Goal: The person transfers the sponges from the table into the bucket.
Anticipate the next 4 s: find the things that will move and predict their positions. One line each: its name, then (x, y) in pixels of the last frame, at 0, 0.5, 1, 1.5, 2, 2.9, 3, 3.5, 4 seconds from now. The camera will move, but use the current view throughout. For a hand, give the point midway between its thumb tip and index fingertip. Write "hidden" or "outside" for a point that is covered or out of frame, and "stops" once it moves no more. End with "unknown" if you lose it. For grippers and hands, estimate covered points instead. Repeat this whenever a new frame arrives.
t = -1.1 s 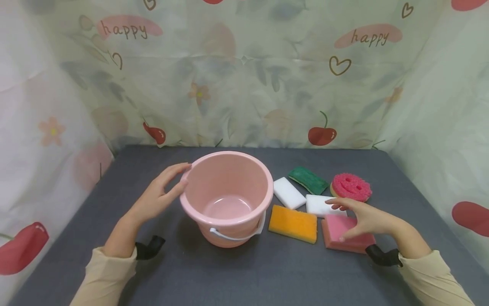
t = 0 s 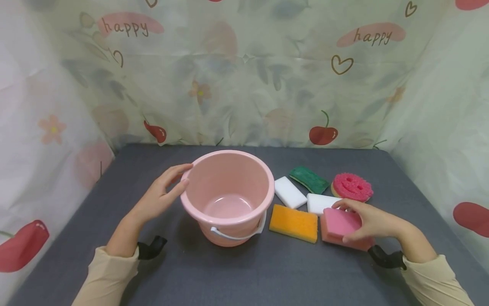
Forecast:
pink rectangular sponge: (346, 229) (345, 220) (346, 211) (340, 201) (335, 197) (329, 182) (329, 181) (323, 175) (316, 169)
right hand: (335, 220) (334, 211) (335, 203) (330, 195) (325, 192) (320, 178) (320, 176) (315, 171) (307, 166)

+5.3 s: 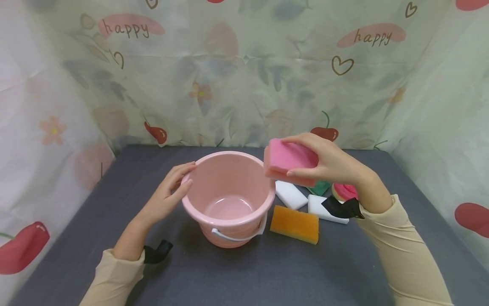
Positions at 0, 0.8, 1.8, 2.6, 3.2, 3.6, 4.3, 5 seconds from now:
pink rectangular sponge: (292, 160) (269, 164) (246, 173) (237, 185) (236, 191) (236, 191) (231, 205) (231, 205)
right hand: (284, 160) (262, 164) (240, 172) (230, 183) (230, 189) (229, 189) (233, 186) (267, 172)

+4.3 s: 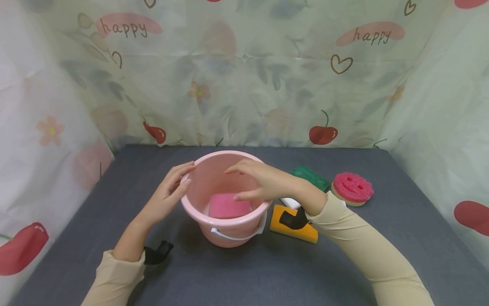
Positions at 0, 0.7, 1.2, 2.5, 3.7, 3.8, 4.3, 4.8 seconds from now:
right hand: (232, 185) (267, 172) (299, 165) (346, 170) (348, 183) (348, 183) (350, 184) (351, 180)

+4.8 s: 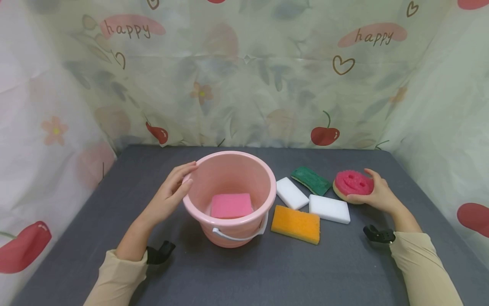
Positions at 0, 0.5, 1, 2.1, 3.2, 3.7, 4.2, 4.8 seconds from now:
round pink smiley sponge: (353, 185) (353, 179) (349, 176) (344, 169) (335, 166) (329, 165) (325, 163) (318, 166)
right hand: (353, 181) (352, 175) (350, 172) (344, 166) (334, 164) (330, 163) (325, 163) (318, 168)

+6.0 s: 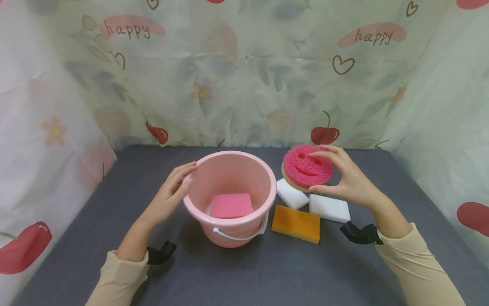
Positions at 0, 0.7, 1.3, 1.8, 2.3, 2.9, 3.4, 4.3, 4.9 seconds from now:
round pink smiley sponge: (307, 167) (300, 167) (290, 168) (281, 172) (271, 174) (260, 176) (253, 177) (246, 181) (240, 180)
right hand: (308, 173) (302, 173) (292, 174) (284, 177) (274, 180) (265, 181) (259, 181) (250, 184) (246, 183)

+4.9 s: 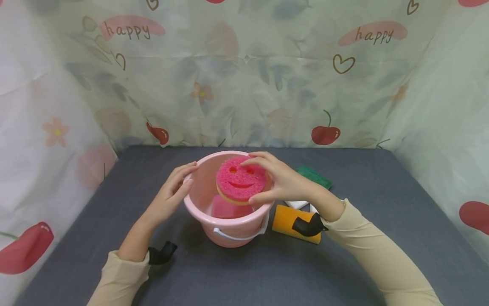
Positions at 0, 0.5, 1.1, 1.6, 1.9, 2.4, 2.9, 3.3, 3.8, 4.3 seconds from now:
round pink smiley sponge: (241, 179) (238, 177) (236, 176) (234, 176) (233, 177) (234, 198) stops
right hand: (246, 182) (244, 179) (241, 177) (239, 178) (239, 179) (238, 179) (247, 173) (263, 170) (279, 172) (288, 179)

